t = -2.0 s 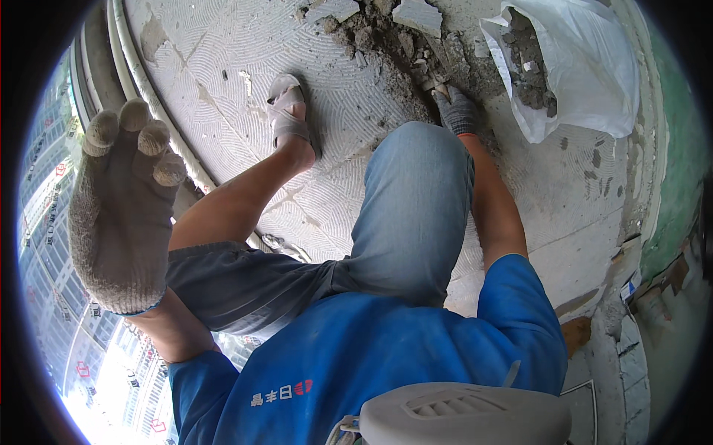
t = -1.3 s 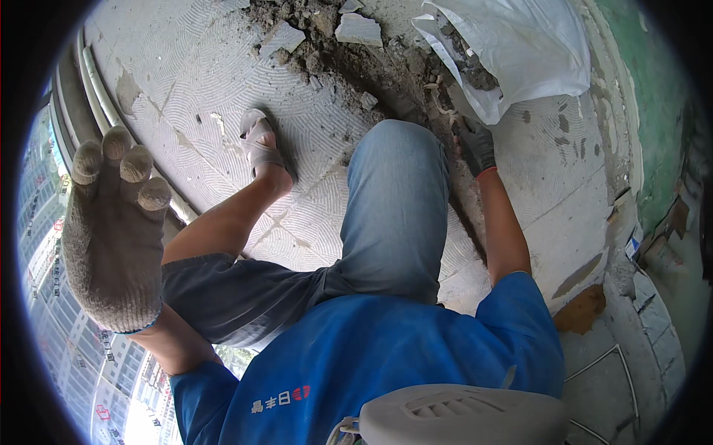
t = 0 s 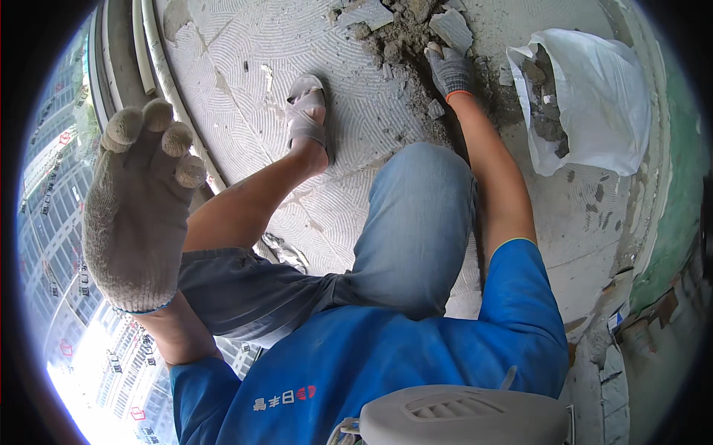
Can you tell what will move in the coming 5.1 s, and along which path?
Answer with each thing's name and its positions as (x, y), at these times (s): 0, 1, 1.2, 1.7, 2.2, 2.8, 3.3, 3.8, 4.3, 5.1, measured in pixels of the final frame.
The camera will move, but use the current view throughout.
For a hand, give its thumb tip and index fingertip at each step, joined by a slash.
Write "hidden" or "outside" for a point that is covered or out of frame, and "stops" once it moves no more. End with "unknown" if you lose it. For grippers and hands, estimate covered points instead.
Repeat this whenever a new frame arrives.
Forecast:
wooden-handled metal trowel: (429, 39) (522, 153) (491, 176) (426, 25) (431, 31) (462, 120) (493, 161) (425, 34) (435, 40) (551, 128)
left hand: (96, 178)/(134, 116) (91, 173)/(170, 56) (81, 177)/(135, 79) (99, 187)/(118, 139) (87, 201)/(107, 143) (87, 225)/(123, 131) (92, 169)/(133, 92) (102, 172)/(115, 137) (89, 215)/(107, 167) (81, 213)/(151, 92)
right hand: (428, 46)/(439, 53) (524, 174)/(518, 184) (490, 200)/(498, 195) (419, 30)/(430, 37) (427, 41)/(438, 44) (469, 136)/(473, 136) (502, 187)/(498, 193) (427, 46)/(438, 52) (432, 51)/(443, 52) (561, 150)/(551, 151)

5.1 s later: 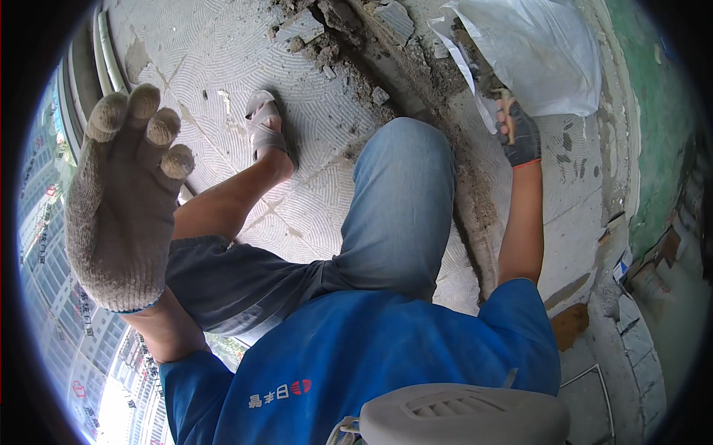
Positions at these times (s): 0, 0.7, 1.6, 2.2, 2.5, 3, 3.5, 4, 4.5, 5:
white woven sack: (524, 58) (524, 58) (524, 58) (524, 58) (524, 58) (510, 75) (489, 79) (495, 66) (551, 50) (570, 43)
wooden-handled metal trowel: (496, 89) (365, 38) (415, 110) (515, 114) (504, 128) (433, 162) (422, 170) stops
left hand: (87, 158)/(134, 89) (95, 187)/(113, 140) (78, 212)/(98, 129) (175, 21)/outside outside (444, 42)/(430, 23) (439, 31)/(430, 32) (441, 33)/(429, 37) outside unknown
right hand: (510, 107)/(501, 110) (369, 49)/(380, 51) (427, 127)/(431, 133) (525, 134)/(514, 140) (520, 155)/(515, 166) (443, 194)/(445, 191) (488, 139)/(487, 154) (499, 136)/(490, 146) (611, 158)/(604, 160) (633, 185)/(626, 188)

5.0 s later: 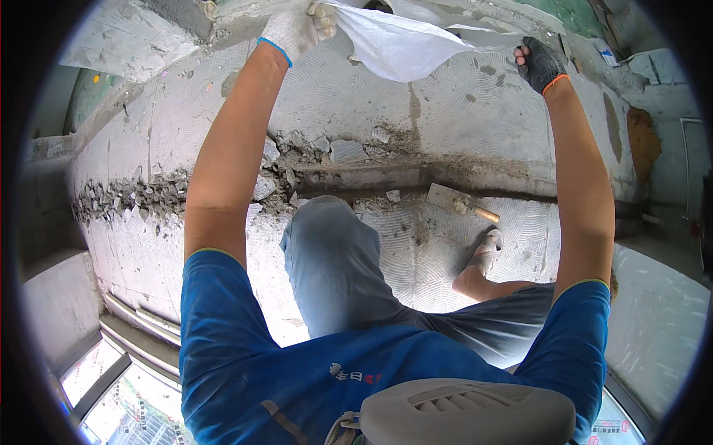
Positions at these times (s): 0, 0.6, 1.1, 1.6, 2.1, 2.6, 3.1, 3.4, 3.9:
white woven sack: (407, 40) (391, 45) (340, 78) (377, 85) (439, 102) stops
wooden-handled metal trowel: (459, 202) (459, 202) (459, 202) (459, 202) (467, 171) (414, 148) (325, 174) (315, 169) (392, 190)
left hand: outside/(323, 2) (308, 54)/(303, 70) (262, 88)/(255, 99) (294, 69)/(293, 87) (463, 271)/(462, 258) (418, 243)/(440, 248) (435, 264)/(445, 239) (446, 231)/(452, 207) (411, 121)/(397, 110)
right hand: (528, 42)/(528, 51) (482, 50)/(490, 36) (427, 46)/(443, 51) (482, 202)/(494, 180) (466, 200)/(476, 200) (398, 178)/(407, 178) (323, 192)/(329, 197) (344, 202)/(344, 206) (413, 205)/(408, 207)

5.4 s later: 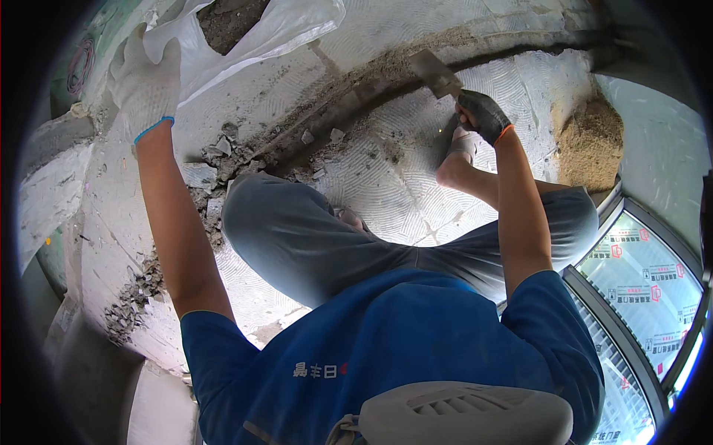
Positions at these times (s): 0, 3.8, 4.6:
wooden-handled metal trowel: (439, 77) (383, 131) (315, 158)
left hand: (169, 35)/(143, 22) (170, 82)/(175, 53) (154, 102)/(175, 49)
right hand: (457, 99)/(452, 105) (367, 165)/(369, 172) (336, 198)/(336, 184)

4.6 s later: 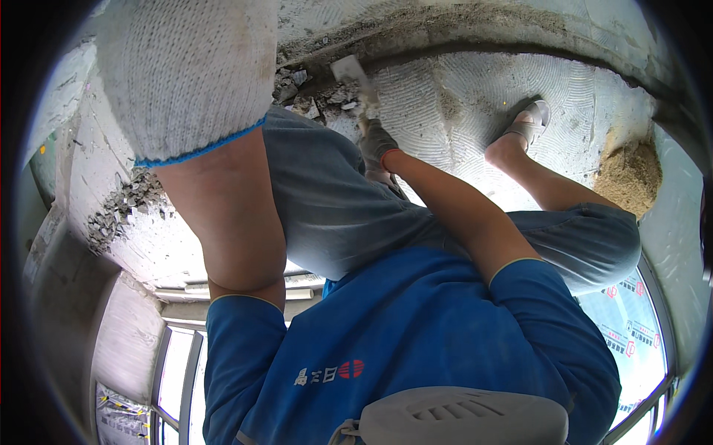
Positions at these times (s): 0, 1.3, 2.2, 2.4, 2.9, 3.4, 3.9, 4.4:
wooden-handled metal trowel: (354, 85) hidden (373, 62) (449, 31) (338, 63) (413, 37) (461, 28) hidden
right hand: (367, 134)/(369, 119) (430, 37)/(431, 29) (389, 85)/(392, 83) (473, 35)/(480, 38) (353, 86)/(354, 83) (376, 60)/(381, 64) (479, 25)/(482, 25) (310, 84)/(317, 80)

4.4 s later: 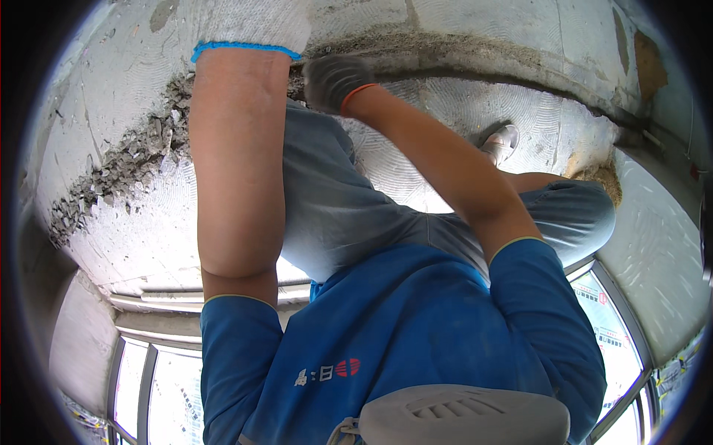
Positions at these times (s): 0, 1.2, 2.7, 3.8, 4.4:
wooden-handled metal trowel: hidden (374, 48) (332, 60) hidden (391, 6)
right hand: (314, 84)/(319, 83) (346, 73)/(350, 74) (318, 92)/(318, 92) (271, 97)/(274, 98) (435, 27)/(445, 36)

